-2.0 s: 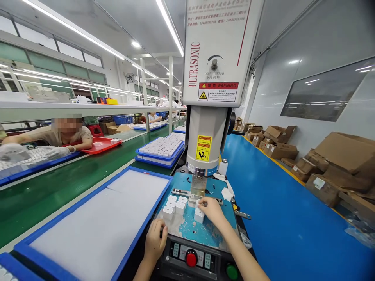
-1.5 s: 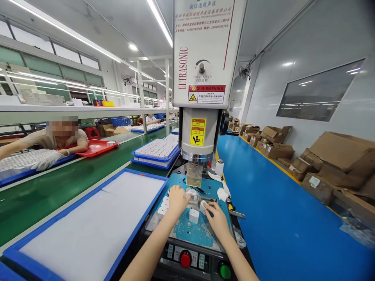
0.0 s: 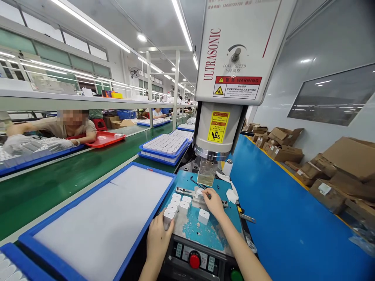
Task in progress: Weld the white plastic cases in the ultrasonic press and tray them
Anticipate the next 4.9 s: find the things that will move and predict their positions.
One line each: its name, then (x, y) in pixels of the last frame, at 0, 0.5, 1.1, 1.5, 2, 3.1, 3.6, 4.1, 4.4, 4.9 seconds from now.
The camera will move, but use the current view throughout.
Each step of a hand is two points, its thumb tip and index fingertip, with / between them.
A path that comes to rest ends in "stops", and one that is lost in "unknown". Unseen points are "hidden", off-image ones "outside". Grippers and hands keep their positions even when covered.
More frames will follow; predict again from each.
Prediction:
white plastic case: (200, 194) (200, 195) (201, 193) (202, 192) (202, 190) (187, 215) (182, 213) stops
white plastic case: (203, 216) (203, 216) (203, 215) (223, 214) (220, 203) (201, 194) (201, 195) (201, 195) hidden hidden
left hand: (172, 220)/(167, 213) (163, 229)/(164, 229) (170, 232)/(172, 232) (204, 211)/(203, 205) (208, 200)/(206, 191) (191, 230)/(194, 215) (182, 239)/(182, 246) (169, 237)/(158, 254) (170, 245)/(158, 263) (188, 251)/(185, 269)
right hand: (204, 193)/(202, 194) (224, 240)/(223, 231) (210, 219)/(205, 215) (228, 217)/(227, 214) (224, 206)/(222, 203) (206, 193)/(203, 192) (189, 216)/(187, 216) unknown

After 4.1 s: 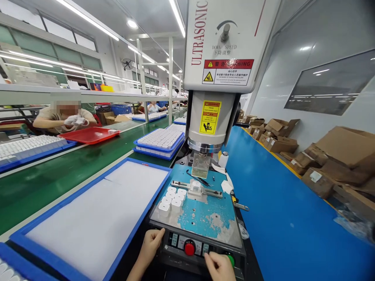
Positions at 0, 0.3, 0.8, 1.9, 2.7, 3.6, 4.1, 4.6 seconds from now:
white plastic case: (196, 187) hidden hidden (174, 214) hidden hidden hidden hidden
left hand: (165, 229)/(154, 245) (165, 237)/(154, 254) (183, 242)/(180, 258) (164, 210)/(167, 225) (166, 221)/(182, 189) unknown

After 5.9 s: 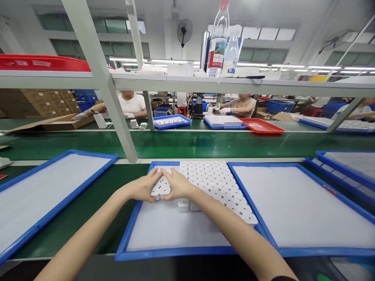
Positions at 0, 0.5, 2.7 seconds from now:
bunch of white plastic cases: (162, 183) (167, 171) hidden
empty blue tray with white liner: (47, 195) (47, 195) (199, 238)
left hand: (152, 199)/(166, 171) (163, 184)/(166, 160) unknown
right hand: (163, 202)/(161, 169) (173, 186)/(174, 161) outside/(195, 264)

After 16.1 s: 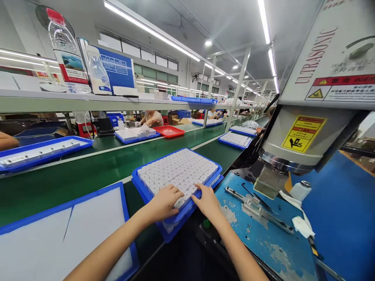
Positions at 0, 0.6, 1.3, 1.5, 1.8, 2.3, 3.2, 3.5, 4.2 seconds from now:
white plastic case: hidden (197, 186) (194, 187) (201, 189) (253, 218) (258, 222) (269, 230) stops
white plastic case: hidden hidden (178, 202) (178, 202) (178, 200) (181, 198) (254, 234) (282, 247) (294, 245)
white plastic case: hidden hidden hidden hidden hidden hidden (187, 195) (189, 194) (226, 239)
left hand: (178, 210)/(187, 199) (175, 208)/(182, 201) (176, 211)/(183, 204) (177, 210)/(185, 203) (176, 208)/(185, 203) (177, 205)/(187, 197) (184, 200)/(193, 193) (183, 197)/(196, 194) (217, 242)/(240, 214)
right hand: (194, 195)/(195, 186) (194, 194)/(193, 186) (195, 192)/(196, 183) (203, 193)/(203, 186) (252, 219)/(253, 212) unknown

